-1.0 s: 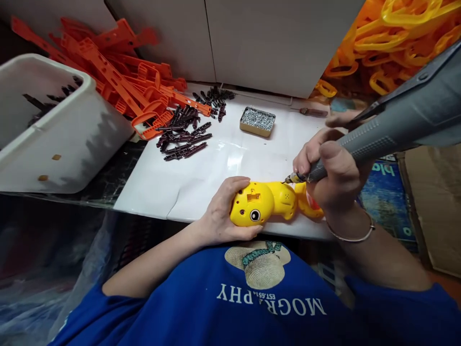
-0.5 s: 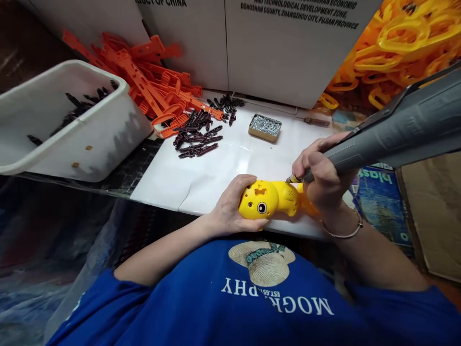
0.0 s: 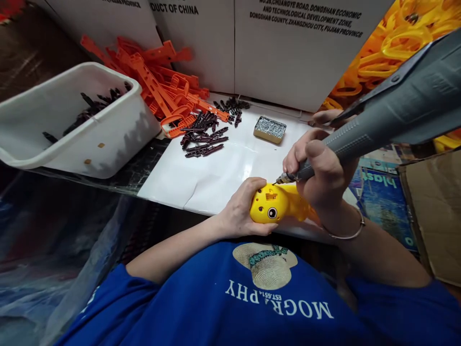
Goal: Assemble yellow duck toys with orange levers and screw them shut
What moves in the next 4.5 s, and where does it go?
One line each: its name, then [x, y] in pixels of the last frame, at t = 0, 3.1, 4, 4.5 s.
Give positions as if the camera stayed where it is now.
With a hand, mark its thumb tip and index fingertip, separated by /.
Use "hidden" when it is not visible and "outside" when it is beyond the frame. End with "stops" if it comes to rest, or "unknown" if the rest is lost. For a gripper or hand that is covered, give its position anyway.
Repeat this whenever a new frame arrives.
assembled yellow duck toy: [284, 204] [275, 200] [287, 208] [269, 202]
grey electric screwdriver: [382, 117] [450, 174] stops
left hand: [276, 228]/[271, 185] [256, 178]/[252, 181] [263, 208]/[272, 197] [246, 169]/[252, 175]

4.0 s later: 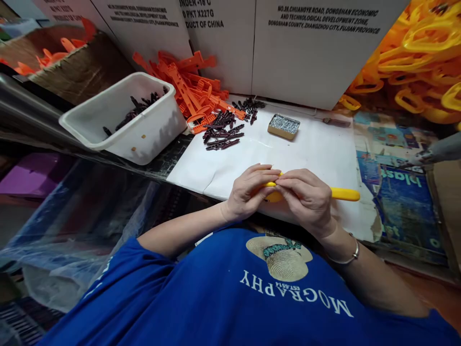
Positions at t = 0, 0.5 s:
assembled yellow duck toy: [297, 191] [280, 189]
left hand: [274, 191]/[283, 182] [260, 155]/[265, 163]
right hand: [278, 184]/[274, 187] [301, 196]/[300, 180]

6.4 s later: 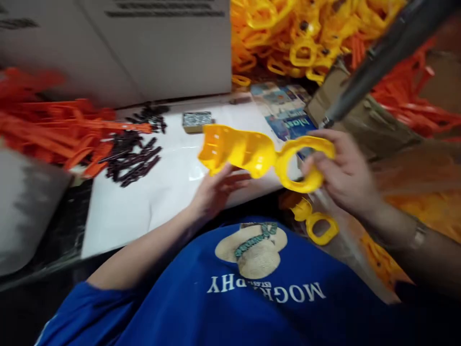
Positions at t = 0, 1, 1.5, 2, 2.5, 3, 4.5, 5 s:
yellow duck shell half with loop handle: [265, 157] [213, 176] [213, 176] [213, 176] [213, 176] [222, 189] [227, 192] [227, 192]
dark brown plastic stick: hidden hidden hidden hidden [152, 128] [236, 188] [190, 148] [199, 152]
dark brown plastic stick: hidden hidden hidden [155, 127] [175, 111] [225, 132] [219, 152] [219, 151]
left hand: [234, 166]/[241, 166] [190, 168]/[194, 165] [171, 152]/[169, 155] [152, 147]/[151, 146] [158, 132]/[158, 133] [230, 190]/[236, 187] [198, 147]/[196, 147] [200, 154]/[201, 152]

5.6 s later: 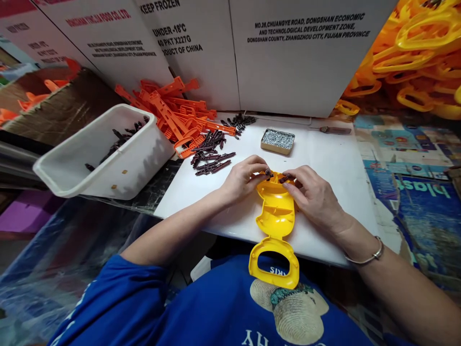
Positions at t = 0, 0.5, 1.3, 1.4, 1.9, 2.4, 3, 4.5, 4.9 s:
yellow duck shell half with loop handle: [276, 225] [276, 225] [276, 225] [276, 225] [276, 225] [276, 225] [284, 232] [282, 233] [282, 237]
orange lever with ribbed grip: hidden hidden hidden [207, 107] [219, 78] [301, 179] [315, 240] [290, 232] [290, 235]
dark brown plastic stick: [268, 175] [267, 175] [266, 188] stops
left hand: [266, 175]/[270, 175] [268, 178]/[272, 178] [223, 118]/[222, 122] [219, 108]/[219, 111] [194, 46]/[183, 60] [285, 166]/[275, 163] [269, 192]/[271, 186] [264, 199]/[272, 185] [264, 199]/[276, 188]
right hand: [285, 183]/[281, 177] [287, 183]/[279, 179] [288, 182]/[288, 170] [291, 180]/[291, 168] [304, 176]/[301, 169] [311, 195]/[299, 173] [316, 241]/[301, 217] [302, 237]/[285, 212] [288, 236]/[283, 216]

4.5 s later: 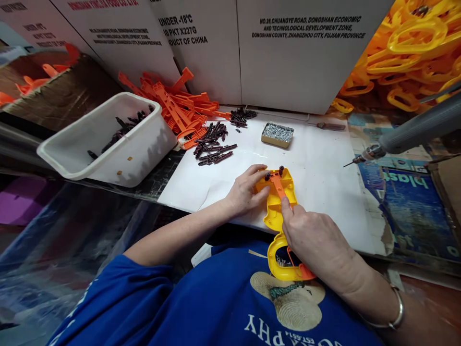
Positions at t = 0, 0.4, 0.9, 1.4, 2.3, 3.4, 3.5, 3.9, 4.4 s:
yellow duck shell half with loop handle: [281, 217] [281, 221] [284, 222] [284, 222] [234, 187] [274, 208] stops
orange lever with ribbed grip: [288, 217] [288, 219] [285, 222] [285, 224] [238, 192] [276, 214] stops
dark brown plastic stick: [268, 176] [268, 176] [268, 176] [268, 176] [220, 146] [271, 165] [270, 165] [267, 166] [265, 166]
dark brown plastic stick: [281, 171] [281, 171] [281, 171] [281, 171] [240, 147] [285, 165] [284, 164] [282, 164] [281, 165]
left hand: [264, 187]/[272, 174] [265, 188]/[276, 177] [267, 188]/[276, 179] [285, 198]/[265, 156] [241, 164]/[241, 157] [286, 185]/[282, 172] [286, 186]/[281, 173] [284, 185]/[281, 171] [281, 184]/[279, 173]
right hand: [299, 220]/[284, 200] [286, 219]/[281, 203] [281, 221]/[278, 214] [289, 233]/[279, 215] [231, 128]/[235, 128] [279, 176]/[282, 179] [279, 176]/[281, 179] [277, 179]/[276, 180] [278, 182]/[278, 184]

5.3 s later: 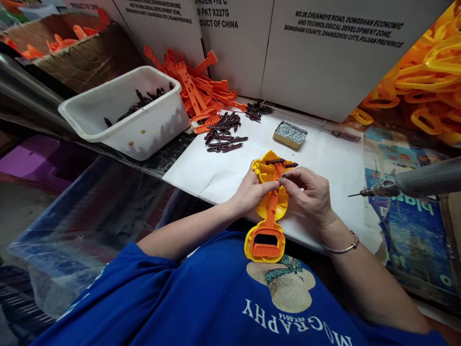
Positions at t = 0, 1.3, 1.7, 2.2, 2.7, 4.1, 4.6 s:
yellow duck shell half with loop handle: [270, 207] [269, 209] [272, 196] [266, 205] [272, 207] [258, 188] [273, 191]
orange lever with ribbed grip: [271, 213] [271, 215] [276, 205] [269, 213] [278, 220] [262, 197] [274, 200]
dark brown plastic stick: [274, 161] [281, 162] [277, 148] [273, 156] [266, 158] [245, 144] [274, 153]
dark brown plastic stick: [290, 164] [294, 165] [300, 149] [291, 154] [289, 159] [259, 138] [283, 146]
small dark plastic piece: [282, 179] [283, 175] [282, 163] [269, 174] [275, 169] [254, 151] [274, 161]
left hand: [286, 184]/[285, 172] [288, 183]/[285, 173] [286, 173]/[274, 140] [276, 185]/[264, 147] [274, 187]/[252, 153] [265, 165]/[263, 155] [278, 171]/[283, 169]
right hand: [281, 182]/[282, 181] [283, 176]/[285, 177] [287, 168]/[285, 169] [272, 181]/[274, 176] [282, 173]/[275, 172] [301, 178]/[292, 172] [376, 117]/[389, 113]

